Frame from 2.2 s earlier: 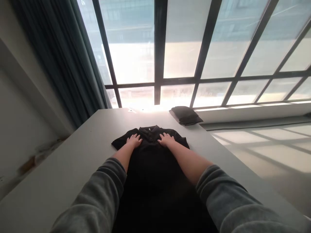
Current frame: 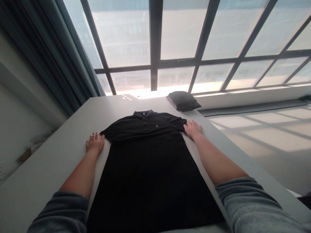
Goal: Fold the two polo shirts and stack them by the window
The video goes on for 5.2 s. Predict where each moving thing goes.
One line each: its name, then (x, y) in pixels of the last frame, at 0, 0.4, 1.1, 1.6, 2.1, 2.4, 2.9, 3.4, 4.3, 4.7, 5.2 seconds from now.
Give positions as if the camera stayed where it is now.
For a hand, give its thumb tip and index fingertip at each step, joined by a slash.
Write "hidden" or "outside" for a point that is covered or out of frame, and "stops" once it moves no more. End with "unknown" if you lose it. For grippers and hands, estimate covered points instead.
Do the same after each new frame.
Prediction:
left hand: (103, 136)/(98, 133) (124, 181)/(129, 165) (115, 232)/(124, 208) (157, 156)/(157, 150) (164, 139)/(161, 132) (165, 139)/(161, 132) (165, 139)/(161, 132) (160, 132)/(158, 127) (157, 133)/(157, 129) (159, 138)/(156, 131) (109, 135)/(98, 135)
right hand: (185, 124)/(189, 121) (172, 174)/(166, 158) (185, 213)/(176, 188) (185, 127)/(185, 131) (181, 125)/(183, 122) (186, 126)/(184, 125) (183, 125)/(186, 125) (171, 123)/(168, 117) (159, 140)/(159, 129) stops

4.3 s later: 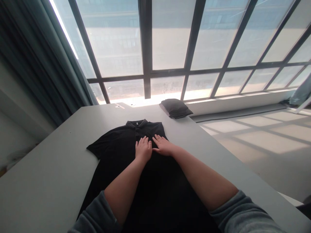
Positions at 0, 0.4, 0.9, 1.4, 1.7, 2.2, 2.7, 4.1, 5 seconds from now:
black polo shirt: (143, 171) (142, 175) (138, 175) (138, 176) (139, 176) (139, 173) (140, 176) (140, 176) (144, 173)
left hand: (150, 142)/(149, 138) (151, 148)/(148, 140) (97, 147)/(85, 148) (101, 136)/(96, 135) (118, 142)/(115, 140) (123, 138)/(117, 134) (120, 137)/(116, 133) outside unknown

